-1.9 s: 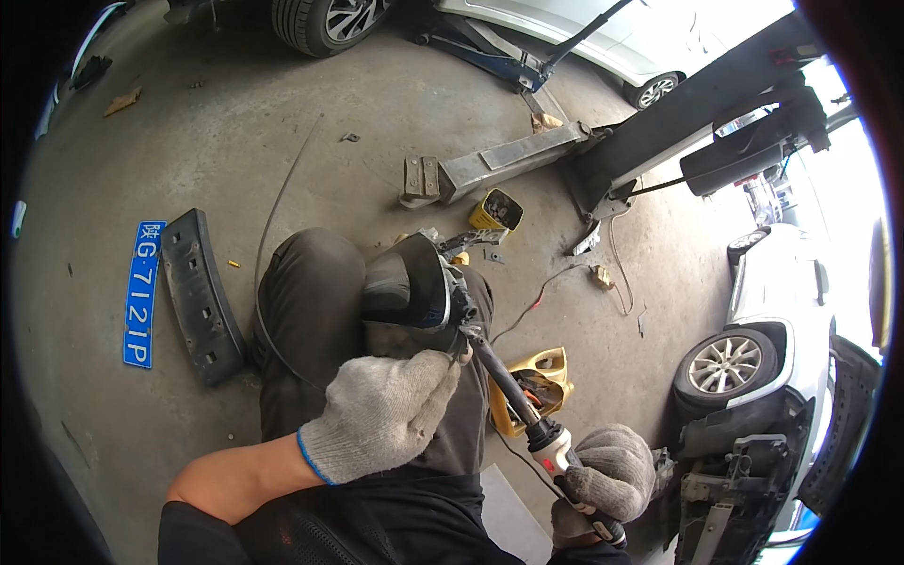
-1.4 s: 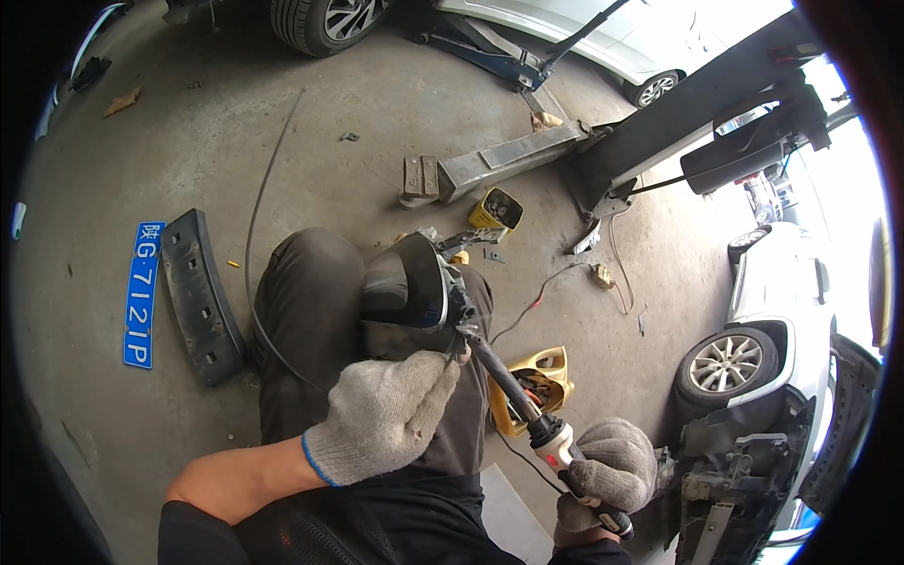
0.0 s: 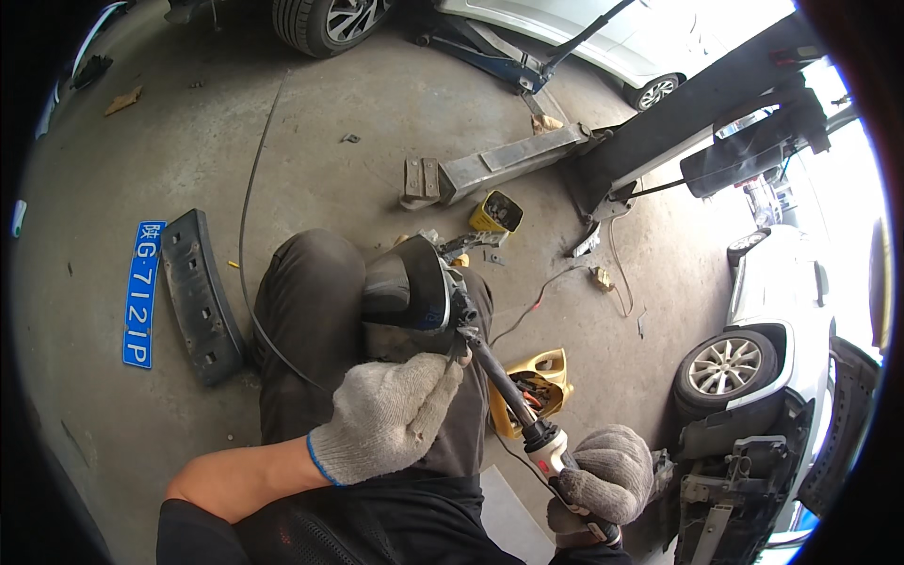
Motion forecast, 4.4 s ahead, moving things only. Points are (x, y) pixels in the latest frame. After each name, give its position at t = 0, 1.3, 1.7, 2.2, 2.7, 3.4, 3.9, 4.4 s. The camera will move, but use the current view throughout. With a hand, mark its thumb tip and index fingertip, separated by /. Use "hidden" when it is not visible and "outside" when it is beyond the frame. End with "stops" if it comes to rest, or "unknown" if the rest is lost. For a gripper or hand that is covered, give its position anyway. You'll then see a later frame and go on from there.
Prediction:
white and black soldering iron: (542, 439) (560, 427) (559, 429) (565, 432) (555, 430) (548, 438) (561, 436) (557, 435)
left hand: (458, 372)/(445, 383) (449, 373)/(453, 376) (451, 375)/(454, 376) (454, 373)/(457, 369) (459, 374)/(454, 380) (458, 372)/(453, 373) (463, 373)/(461, 374) (464, 373)/(461, 378)
right hand: (534, 505)/(550, 481) (562, 494)/(584, 457) (559, 481)/(579, 462) (566, 485)/(588, 464) (553, 483)/(574, 461) (547, 487)/(567, 475) (567, 494)/(587, 465) (562, 489)/(583, 470)

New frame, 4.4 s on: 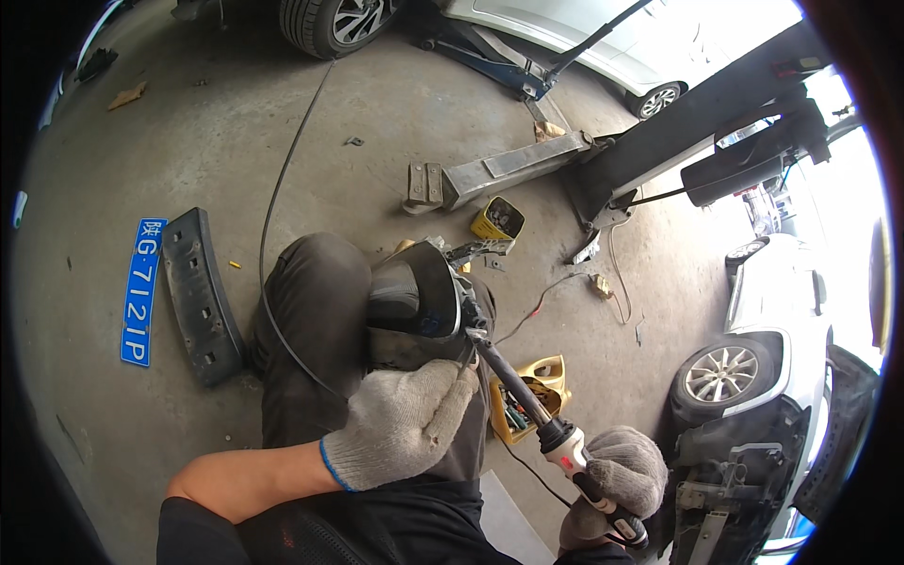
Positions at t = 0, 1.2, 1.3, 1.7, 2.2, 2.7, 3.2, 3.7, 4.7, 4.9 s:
white and black soldering iron: (559, 439) (556, 446) (555, 445) (556, 442) (557, 441) (565, 436) (575, 429) (580, 405) (561, 378) (557, 373)
long black plastic welding rod: (266, 304) (264, 304) (261, 304) (262, 304) (261, 303) (266, 302) (269, 298) (276, 286) (300, 239) (304, 238)
left hand: (469, 379)/(465, 384) (467, 381)/(462, 383) (464, 378)/(461, 381) (463, 378)/(463, 378) (461, 380)/(459, 382) (461, 376)/(461, 376) (455, 380)/(459, 378) (445, 376)/(447, 383) (418, 391)/(424, 402) (416, 394)/(423, 402)
right hand: (564, 492)/(584, 474) (559, 498)/(578, 487) (548, 496)/(571, 484) (557, 480)/(575, 475) (557, 494)/(577, 487) (565, 486)/(581, 469) (587, 470)/(602, 456) (620, 464)/(607, 417) (609, 418)/(586, 381) (608, 409)/(581, 373)

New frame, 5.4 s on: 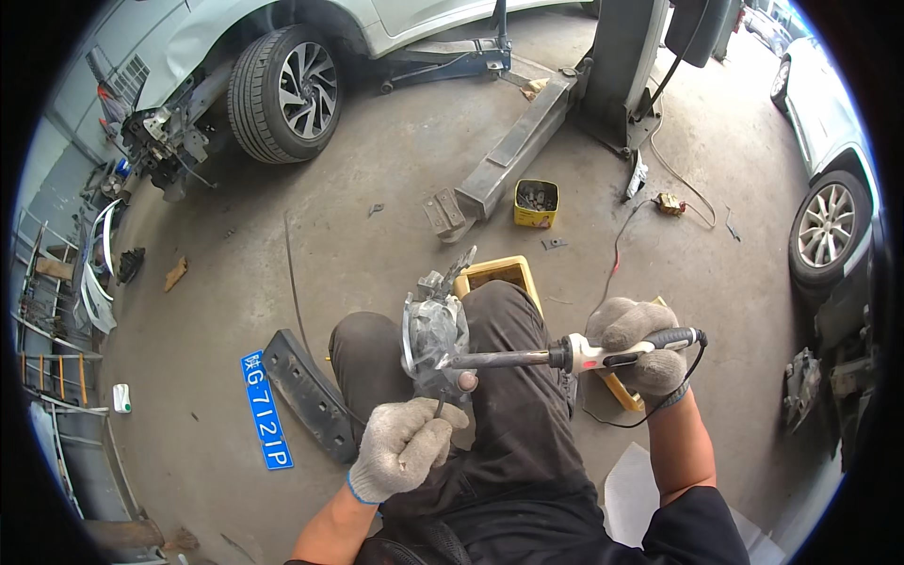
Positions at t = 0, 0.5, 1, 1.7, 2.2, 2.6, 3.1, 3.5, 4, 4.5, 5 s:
white and black soldering iron: (573, 355) (574, 354) (577, 357) (557, 330) (543, 321) (540, 309) (534, 314) (539, 311) (569, 318) (612, 420) (536, 483)
long black plastic welding rod: (302, 339) (302, 341) (299, 342) (311, 330) (345, 323) (345, 319) (348, 319) (346, 321) (334, 324) (290, 384) (284, 392)
left hand: (438, 421)/(456, 424) (441, 424)/(459, 425) (442, 425)/(460, 425) (433, 427)/(454, 424) (405, 441)/(431, 429) (401, 444)/(427, 432) (403, 439)/(427, 431) (408, 438)/(432, 430) (419, 417)/(441, 418) (411, 406)/(431, 407) (424, 381)/(446, 387)
right hand: (643, 369)/(610, 340) (646, 373)/(608, 340) (644, 381)/(612, 347) (626, 335)/(593, 321) (606, 316)/(573, 312) (600, 303)/(567, 299) (595, 307)/(561, 301) (596, 305)/(568, 301) (640, 319)/(598, 304) (628, 469)/(642, 444) (557, 527)/(549, 522)

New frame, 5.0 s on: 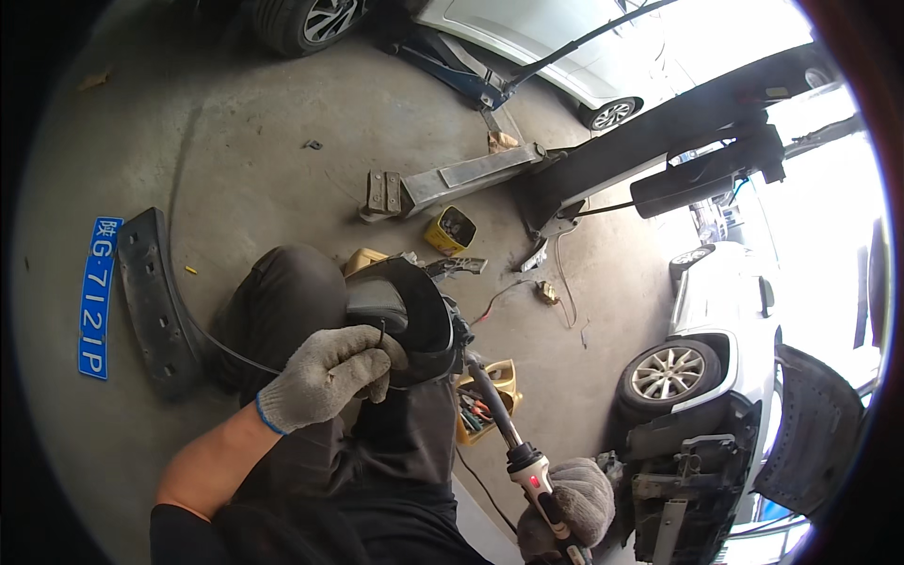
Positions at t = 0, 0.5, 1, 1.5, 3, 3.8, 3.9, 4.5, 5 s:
white and black soldering iron: (527, 466) (511, 459) (515, 462) (510, 462) (513, 467) (511, 467) (515, 466) (543, 445) (526, 420)
long black plastic welding rod: (184, 304) (158, 290) (165, 291) (169, 290) (172, 289) (165, 284) (170, 283) (165, 280) (155, 243)
left hand: (383, 355)/(398, 368) (379, 358)/(392, 369) (382, 361)/(394, 371) (381, 361)/(394, 371) (385, 365)/(398, 375) (379, 362)/(393, 375) (384, 363)/(397, 376) (375, 361)/(388, 374) (366, 359)/(378, 371)
right hand: (539, 502)/(558, 490) (522, 497)/(540, 485) (521, 505)/(541, 490) (515, 505)/(534, 487) (512, 514)/(529, 496) (512, 511)/(532, 494) (511, 510)/(531, 497) (555, 481)/(568, 462) (544, 459)/(550, 434)

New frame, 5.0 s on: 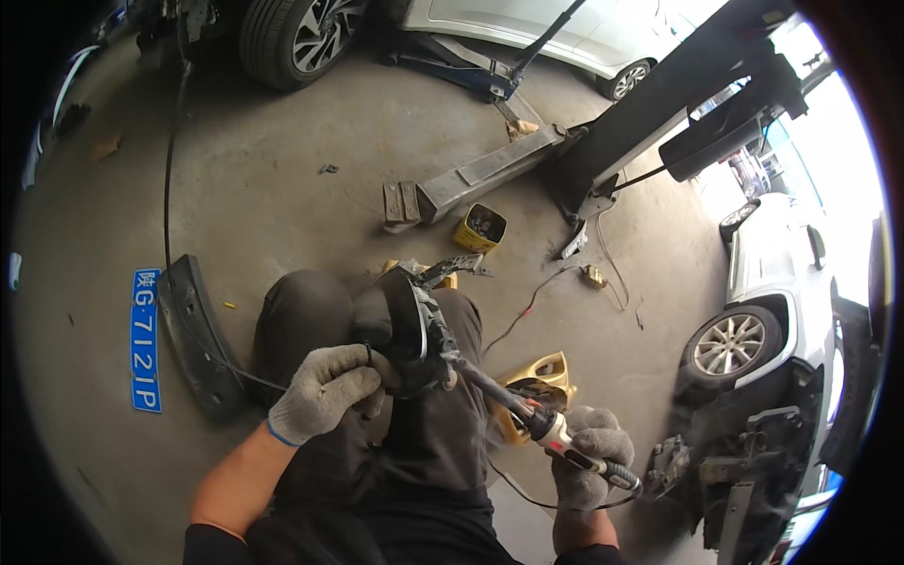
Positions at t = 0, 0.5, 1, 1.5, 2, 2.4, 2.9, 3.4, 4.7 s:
white and black soldering iron: (548, 428) (545, 408) (557, 402) (564, 408) (588, 390) (576, 312) (487, 271) (497, 285) (544, 331)
long black plastic welding rod: (171, 290) (170, 282) (170, 294) (181, 299) (183, 314) (186, 368) (322, 297) (357, 280) (291, 269)
black and grey fog light housing: (403, 325) (404, 323) (402, 325) (406, 326) (405, 324) (426, 336) (425, 340) (428, 332) (416, 324)
left hand: (375, 373)/(390, 383) (367, 373)/(384, 380) (371, 371)/(388, 381) (377, 374)/(393, 384) (380, 377)/(397, 386) (368, 318)/(396, 305) (350, 327)/(373, 304) (373, 336)/(384, 310) (286, 291)/(288, 257)
right hand: (567, 471)/(577, 442) (564, 427)/(573, 418) (578, 436)/(583, 405) (589, 440)/(591, 417) (630, 419)/(625, 392) (589, 354)/(595, 318) (455, 338)/(484, 283) (458, 369)/(496, 305) (594, 339)/(564, 313)

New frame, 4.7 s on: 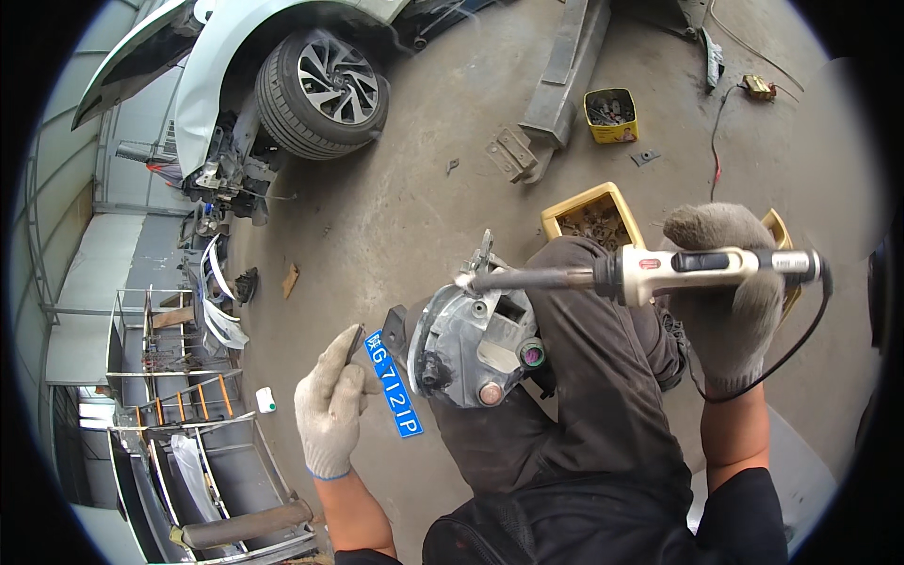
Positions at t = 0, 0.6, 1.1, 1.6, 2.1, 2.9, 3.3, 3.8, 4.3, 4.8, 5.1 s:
white and black soldering iron: (633, 275) (582, 290) (577, 293) (575, 300) (586, 275) (585, 275) (614, 294) (650, 240) (504, 188) (528, 209) (550, 203)
long black plastic welding rod: (353, 346) (375, 368) (388, 365) (374, 357) (380, 352) (377, 338) (376, 364) (378, 353) (397, 296) (391, 409) (352, 443)
black and grey fog light housing: (475, 339) (475, 339) (475, 339) (475, 339) (475, 339) (475, 339) (475, 339) (475, 339) (473, 346) (533, 373) (553, 360)
left hand: (350, 366)/(353, 336) (354, 384)/(371, 358) (363, 380)/(384, 354) (345, 365)/(366, 345) (408, 387)/(405, 351) (404, 380)/(403, 344) (348, 375)/(368, 350) (371, 297)/(380, 284) (431, 307)/(445, 298) (482, 347)/(495, 330) (492, 344)/(496, 324)
right hand: (706, 265)/(676, 217) (643, 243)/(609, 239) (634, 244)/(594, 248) (637, 243)/(594, 248) (664, 251)/(613, 236) (665, 251)/(612, 238) (694, 263)/(636, 245) (729, 234)/(678, 207) (501, 259)/(500, 188) (551, 275)/(539, 205) (564, 268)/(575, 193)

